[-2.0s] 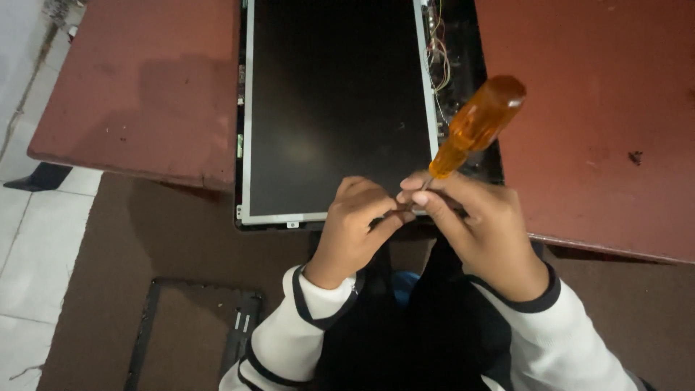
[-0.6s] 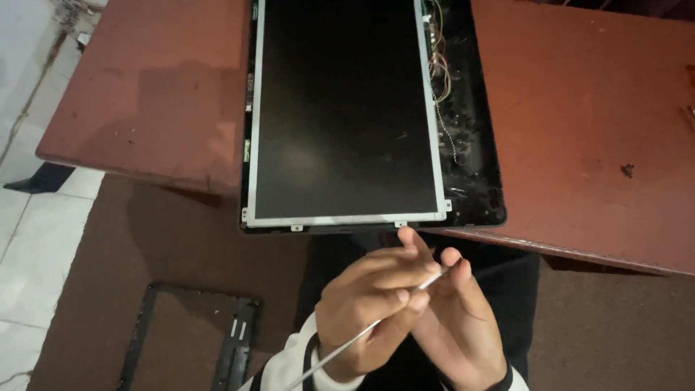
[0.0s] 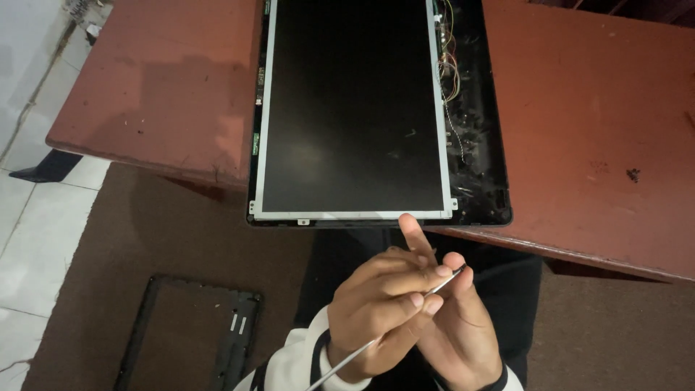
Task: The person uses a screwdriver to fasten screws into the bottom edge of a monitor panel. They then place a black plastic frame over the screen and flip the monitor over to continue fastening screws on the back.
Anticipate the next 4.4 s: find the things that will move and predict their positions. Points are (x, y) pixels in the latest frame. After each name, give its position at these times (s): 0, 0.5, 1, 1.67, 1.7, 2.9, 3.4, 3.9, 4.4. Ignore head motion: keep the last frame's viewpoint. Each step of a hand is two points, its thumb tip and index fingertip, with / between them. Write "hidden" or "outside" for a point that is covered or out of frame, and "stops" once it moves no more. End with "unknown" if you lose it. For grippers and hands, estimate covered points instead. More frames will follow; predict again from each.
long orange-handled screwdriver: (324, 378) (312, 348) (274, 313) (418, 144) (416, 144) (443, 155) (434, 167) (461, 165) (456, 177)
small black screw: (463, 267) (457, 259) (435, 233) hidden hidden hidden hidden hidden hidden
left hand: (436, 295)/(428, 300) (428, 285)/(417, 292) (409, 253)/(399, 264) (409, 206)/(407, 205) (410, 206)/(407, 205) (416, 208)/(414, 210) (421, 211)/(422, 205) stops
right hand: (463, 266)/(410, 231) (459, 260)/(424, 241) (433, 271)/(405, 233) (490, 204)/(488, 173) (484, 201)/(481, 170) (421, 186)/(427, 184) (409, 186)/(421, 182) (419, 188)/(431, 178) (424, 197)/(423, 179)

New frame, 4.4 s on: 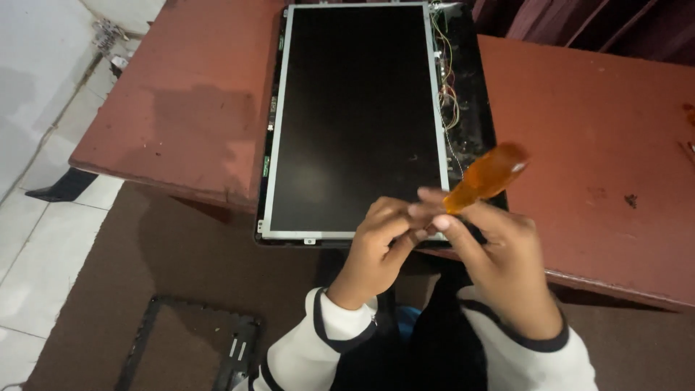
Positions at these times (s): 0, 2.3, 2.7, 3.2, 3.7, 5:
black monitor with LCD panel: (375, 112) hidden (323, 113) (356, 145) (364, 151) (369, 156)
long orange-handled screwdriver: (458, 198) outside outside stops
right hand: (429, 216)/(427, 199) outside outside (536, 242)/(542, 200) (471, 256)/(463, 243) (469, 258)/(459, 246)

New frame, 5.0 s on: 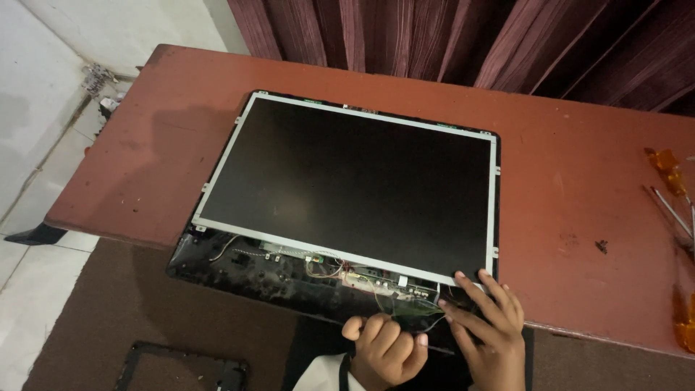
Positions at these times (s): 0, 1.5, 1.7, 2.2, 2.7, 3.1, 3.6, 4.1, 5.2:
black plastic bezel frame: (182, 373) outside outside (156, 371) (314, 240) (343, 234) (353, 238) (342, 233) (356, 254)
left hand: (421, 333)/(402, 352) outside outside unknown

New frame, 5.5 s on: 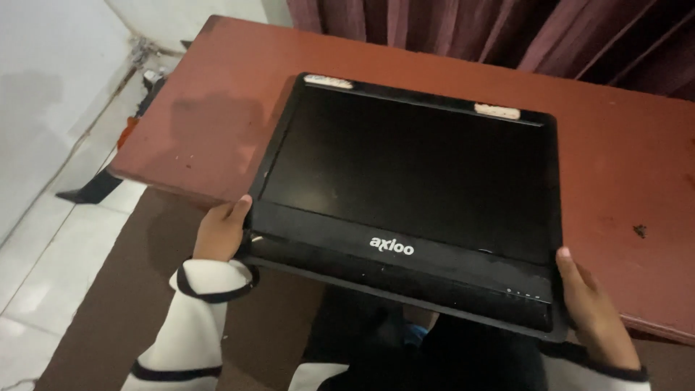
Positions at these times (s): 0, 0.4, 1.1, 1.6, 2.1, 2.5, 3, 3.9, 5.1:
black monitor with LCD panel: (410, 187) (404, 187) (423, 205) (418, 199) (416, 201) (413, 182) (407, 156) (415, 175) (411, 184)
black plastic bezel frame: (407, 203) (402, 201) (418, 206) (416, 190) (416, 204) (413, 185) (406, 166) (413, 187) (408, 195)
left hand: (246, 196)/(225, 223) (263, 160)/(263, 167) (291, 100)/(290, 126) (304, 69)/(301, 94) (364, 62)/(348, 78) (421, 78)/(390, 84) (411, 191)/(413, 154) (300, 256)/(284, 241) (302, 259)/(284, 253)
right hand: (564, 247)/(546, 261) (563, 234)/(543, 255) (568, 175)/(555, 190) (563, 139)/(557, 155) (490, 106)/(497, 111) (426, 85)/(446, 104) (409, 225)/(419, 182) (505, 287)/(516, 280) (494, 300)/(514, 286)

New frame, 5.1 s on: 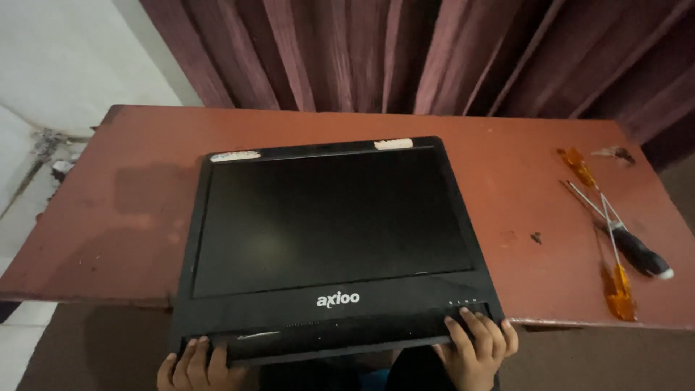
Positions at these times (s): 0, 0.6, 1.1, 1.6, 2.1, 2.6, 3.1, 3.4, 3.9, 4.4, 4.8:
black monitor with LCD panel: (335, 244) (337, 214) (349, 337) (367, 190) (394, 232) (309, 255) (296, 244) (303, 251) (290, 236) (281, 242) (281, 242)
long orange-handled screwdriver: (617, 263) (617, 263) (617, 263) (617, 263) (617, 263) (617, 263) (617, 263) (617, 263) (617, 263) (613, 285) (598, 365)
black plastic bezel frame: (335, 255) (338, 225) (352, 330) hidden hidden hidden hidden hidden hidden hidden hidden
left hand: (238, 350)/(219, 347) (262, 312)/(231, 306) outside (78, 140)/(29, 89) (360, 357)/(358, 341) (190, 384)/(196, 381) (157, 374)/(173, 366) (166, 364)/(178, 360) (177, 331)/(137, 322) (233, 348)/(188, 327) (231, 356)/(186, 327)
right hand: (433, 340)/(448, 320) (424, 307)/(444, 293) unknown

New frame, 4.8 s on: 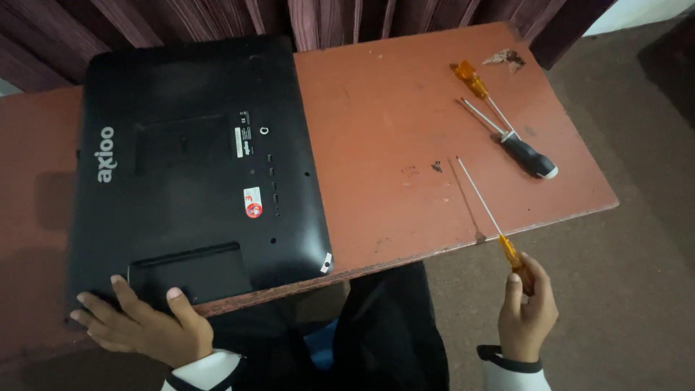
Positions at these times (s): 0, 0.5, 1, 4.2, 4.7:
long orange-handled screwdriver: (501, 235) (494, 252) (517, 257) (483, 368) (456, 377)
small black screw: hidden (444, 171) (463, 168) (357, 242) (372, 240)
left hand: (170, 290)/(115, 277) (172, 291)/(117, 279) (178, 285)/(124, 274) (336, 243)/(331, 233) (357, 240)/(354, 239)
right hand: (518, 274)/(526, 258) (512, 290)/(521, 274) (543, 297)/(549, 281) unknown

